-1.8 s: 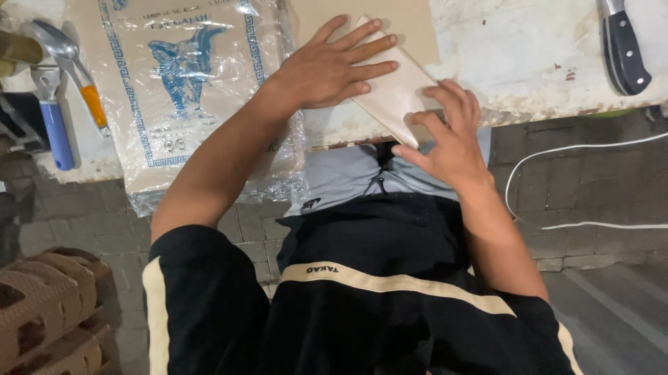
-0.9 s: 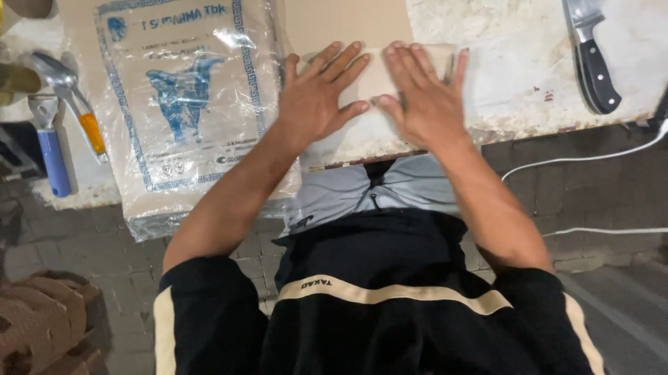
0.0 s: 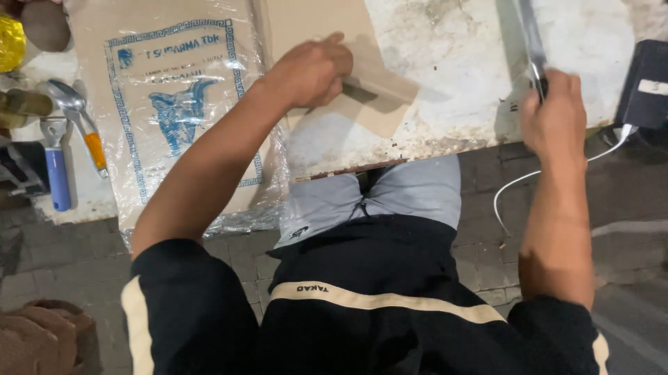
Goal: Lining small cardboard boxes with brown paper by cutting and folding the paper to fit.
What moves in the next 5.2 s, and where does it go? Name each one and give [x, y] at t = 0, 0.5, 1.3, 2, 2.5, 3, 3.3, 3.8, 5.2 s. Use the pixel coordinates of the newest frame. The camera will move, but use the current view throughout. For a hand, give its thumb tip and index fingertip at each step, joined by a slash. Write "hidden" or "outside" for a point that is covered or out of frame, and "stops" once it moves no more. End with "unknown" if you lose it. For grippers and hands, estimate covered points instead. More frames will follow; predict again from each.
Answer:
black-handled chef's knife: [533, 50] [434, 174] [429, 151] [435, 144] [427, 153] [446, 119] [453, 146] [440, 153] [526, 43]
folded brown paper sheet: [371, 89] [384, 98] [383, 104] [389, 101] [389, 123] [392, 126] [384, 122] [377, 122] [343, 104]
left hand: [329, 79]/[336, 83] [364, 47]/[383, 59] [416, 148]/[415, 104] [418, 157]/[417, 107] [405, 111]/[398, 65] [404, 111]/[391, 62] [392, 107]/[392, 67] [372, 89]/[383, 37] [342, 69]/[344, 45]
right hand: [535, 97]/[545, 78] [465, 221]/[463, 200] [429, 201]/[435, 176] [435, 202]/[441, 178] [423, 210]/[433, 186] [442, 187]/[454, 162] [454, 212]/[465, 191] [453, 216]/[458, 191] [414, 101]/[407, 77]

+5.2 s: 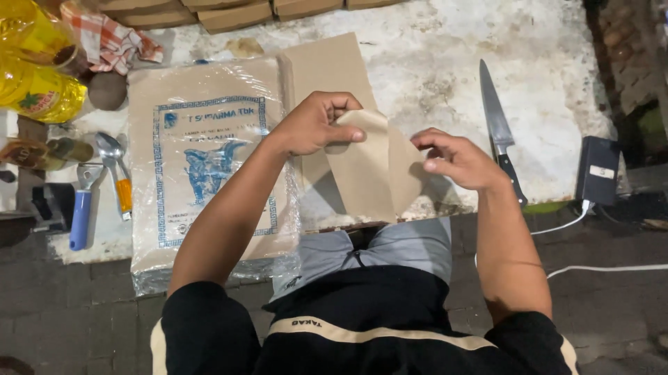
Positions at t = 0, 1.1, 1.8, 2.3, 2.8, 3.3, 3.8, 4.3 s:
black-handled chef's knife: [500, 130] [500, 130] [500, 130] [506, 134] [457, 239] [452, 272] [439, 251] [420, 225]
folded brown paper sheet: [361, 167] [429, 166] [377, 160] [374, 161] [373, 177] [371, 149] [373, 147] [377, 157]
small rectangular brown paper piece: [407, 167] [469, 138] stops
left hand: [363, 140]/[365, 123] [411, 199]/[402, 202] [364, 142]/[364, 114] [379, 221]/[373, 195] [387, 229]/[389, 216] [371, 176]/[370, 177] [365, 174]/[365, 178] [416, 181]/[404, 142]
right hand: [416, 168]/[411, 149] [457, 169]/[452, 176] [463, 198]/[485, 183] [509, 184]/[519, 169] [450, 293]/[464, 274] [462, 324]/[468, 307] [456, 309]/[462, 292] [432, 278]/[437, 259]

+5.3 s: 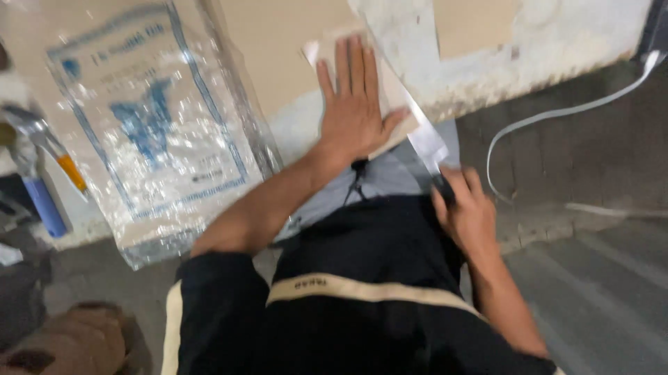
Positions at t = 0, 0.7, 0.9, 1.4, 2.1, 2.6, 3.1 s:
black-handled chef's knife: [417, 125] [438, 184] [448, 193] [413, 156] [411, 124] [408, 107] [405, 90]
folded brown paper sheet: [362, 92] [363, 100] [365, 102] [367, 89] [373, 108] [374, 96] [375, 95]
left hand: [411, 117]/[369, 57] [389, 116]/[382, 65] [384, 107]/[385, 58] [387, 106]/[385, 43] [386, 139]/[385, 83] [389, 76]/[374, 23] [391, 81]/[377, 25]
right hand: [436, 200]/[442, 176] [453, 243]/[461, 224] [460, 250]/[467, 232] [429, 216]/[434, 193] [420, 186]/[425, 163] [409, 175]/[418, 151] [417, 166]/[423, 143]

